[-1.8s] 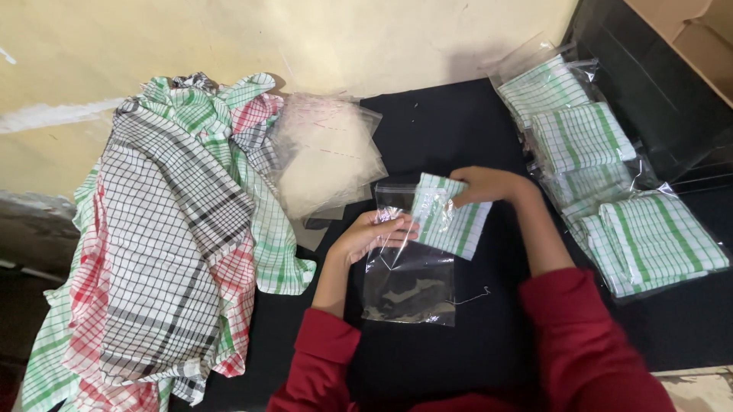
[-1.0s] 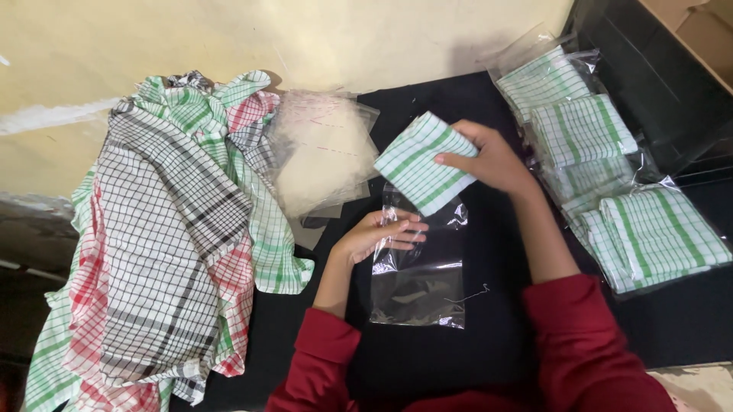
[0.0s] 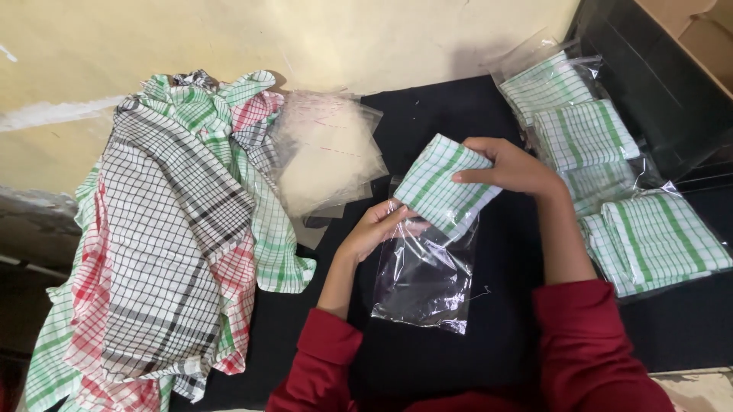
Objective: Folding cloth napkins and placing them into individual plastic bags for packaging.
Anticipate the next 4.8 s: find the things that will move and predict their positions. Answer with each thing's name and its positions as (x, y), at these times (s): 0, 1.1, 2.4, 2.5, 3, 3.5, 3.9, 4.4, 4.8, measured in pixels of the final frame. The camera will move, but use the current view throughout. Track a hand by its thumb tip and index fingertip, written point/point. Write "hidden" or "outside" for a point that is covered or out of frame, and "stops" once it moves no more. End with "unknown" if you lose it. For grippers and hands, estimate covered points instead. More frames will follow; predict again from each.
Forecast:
folded green-and-white checked napkin: (448, 187) (432, 204) (421, 224) (419, 221) (408, 216) (401, 189) (397, 185) (387, 187) (373, 176)
clear plastic bag: (427, 259) (426, 244) (421, 224) (419, 219) (410, 212) (402, 183) (397, 180) (387, 180) (378, 177)
left hand: (408, 207)/(417, 204) (412, 204)/(414, 181) (406, 202)/(411, 170) (402, 202)/(407, 167) (384, 199)/(385, 155) (369, 180)/(373, 171) (362, 178)/(365, 157) (338, 171)/(345, 163) (317, 170)/(323, 160)
right hand: (453, 178)/(451, 168) (431, 187)/(428, 165) (422, 215)/(418, 209) (422, 210)/(420, 200) (433, 197)/(440, 196) (421, 172)/(421, 130) (420, 162)/(416, 147) (413, 199)/(412, 145) (438, 203)/(439, 203)

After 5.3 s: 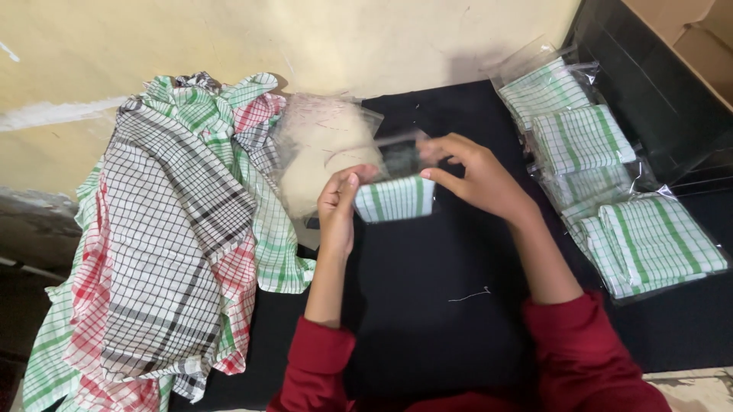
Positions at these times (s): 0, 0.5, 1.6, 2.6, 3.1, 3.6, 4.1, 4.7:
folded green-and-white checked napkin: (394, 198) (410, 198) (405, 197) (416, 226) (418, 230) (424, 229) (424, 225) (498, 203)
clear plastic bag: (394, 185) (409, 189) (408, 180) (416, 211) (418, 213) (423, 215) (424, 212) (487, 179)
left hand: (354, 174)/(362, 163) (366, 176)/(375, 178) (367, 181)/(365, 177) (414, 212)/(404, 191) (416, 217)/(404, 196) (396, 200)/(404, 194) (385, 207)/(383, 203) (393, 203)/(388, 192)
right hand: (421, 177)/(416, 149) (434, 156)/(429, 148) (447, 167)/(440, 160) (416, 222)/(424, 193) (416, 225)/(423, 196) (442, 196)/(434, 187) (457, 205)/(463, 207) (515, 193)/(533, 160)

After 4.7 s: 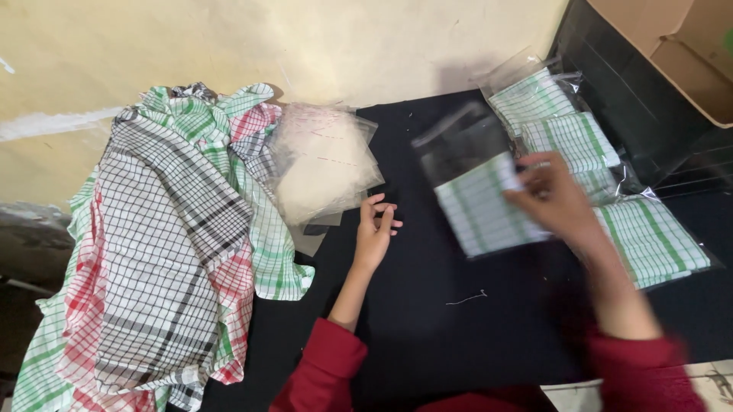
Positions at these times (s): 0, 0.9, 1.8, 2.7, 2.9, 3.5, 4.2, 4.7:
folded green-and-white checked napkin: (490, 206) (601, 183) stops
clear plastic bag: (480, 183) (595, 171) stops
black-and-white checked napkin: (165, 246) (165, 246) (162, 248) (384, 227) (389, 229) (395, 219) (395, 221) (398, 245)
left hand: (389, 209)/(384, 198) (386, 209)/(382, 197) (180, 259)/(176, 260) (447, 233)/(455, 214) (357, 211)/(348, 197) (299, 275)/(285, 259) (307, 264)/(286, 265) (298, 297)/(282, 276)
right hand: (506, 197)/(523, 164) (566, 194)/(580, 169) (434, 233)/(428, 218) (443, 214)/(429, 220) (451, 204)/(439, 215) (504, 182)/(500, 164) (433, 289)/(433, 271) (531, 322)/(532, 315)

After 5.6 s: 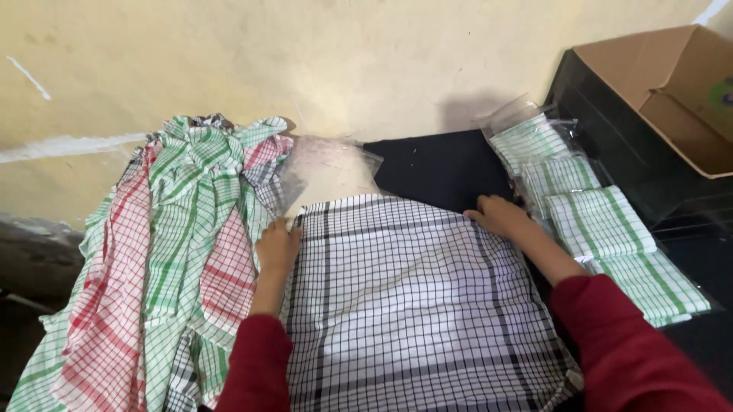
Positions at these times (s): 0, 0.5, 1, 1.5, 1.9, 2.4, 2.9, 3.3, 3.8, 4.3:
black-and-white checked napkin: (412, 303) (405, 300) (407, 298) (404, 287) (404, 295) (399, 284) (400, 280) stops
left hand: (298, 230)/(286, 225) (276, 212)/(275, 210) (279, 206)/(278, 211) (275, 207)/(275, 213) (281, 212)/(275, 215) (267, 195)/(271, 190) (347, 209)/(336, 196) (323, 214)/(296, 196) (364, 233)/(352, 213) (395, 254)/(381, 229)
right hand: (464, 214)/(479, 213) (471, 205)/(468, 193) (475, 190)/(478, 197) (506, 160)/(489, 150) (479, 186)/(485, 180) (491, 169)/(473, 151) (417, 201)/(417, 185) (453, 193)/(461, 177) (431, 212)/(432, 197) (404, 250)/(402, 232)

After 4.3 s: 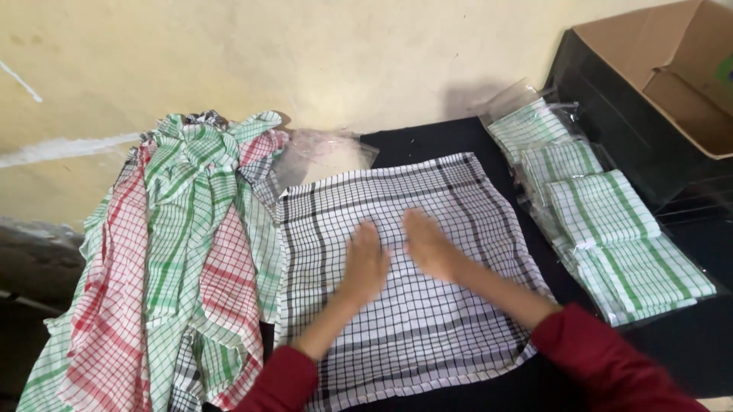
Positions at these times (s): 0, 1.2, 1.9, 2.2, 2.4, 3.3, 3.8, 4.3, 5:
left hand: (390, 248)/(376, 223) (331, 352)/(309, 312) (423, 367)/(405, 321) (337, 403)/(304, 364) (329, 409)/(304, 373) (335, 406)/(335, 397) (302, 390)/(306, 391) (301, 385)/(292, 373) (289, 224)/(289, 217)
right hand: (400, 243)/(397, 225) (505, 299)/(515, 258) (453, 383)/(439, 338) (528, 400)/(530, 337) (530, 405)/(531, 340) (521, 396)/(512, 340) (521, 395)/(512, 341) (541, 362)/(528, 329) (468, 180)/(464, 169)

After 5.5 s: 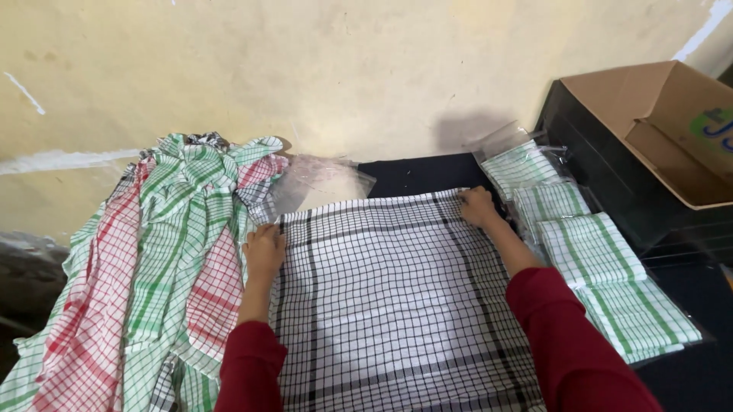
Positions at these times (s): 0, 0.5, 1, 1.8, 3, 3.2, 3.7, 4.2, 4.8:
black-and-white checked napkin: (395, 303) (397, 302) (396, 293) (405, 338) (410, 343) (411, 343) (407, 343) stops
left hand: (282, 237)/(278, 229) (272, 213)/(273, 216) (265, 203)/(264, 196) outside/(268, 410) (406, 315)/(399, 282) (415, 315)/(400, 277) (358, 320)/(341, 289) (313, 322)/(293, 289) (355, 379)/(336, 335)
right hand: (464, 204)/(459, 195) (465, 189)/(460, 183) (471, 172)/(471, 162) (556, 366)/(552, 367) (405, 319)/(397, 288) (403, 320)/(396, 284) (430, 306)/(430, 273) (472, 287)/(486, 253) (468, 342)/(470, 299)

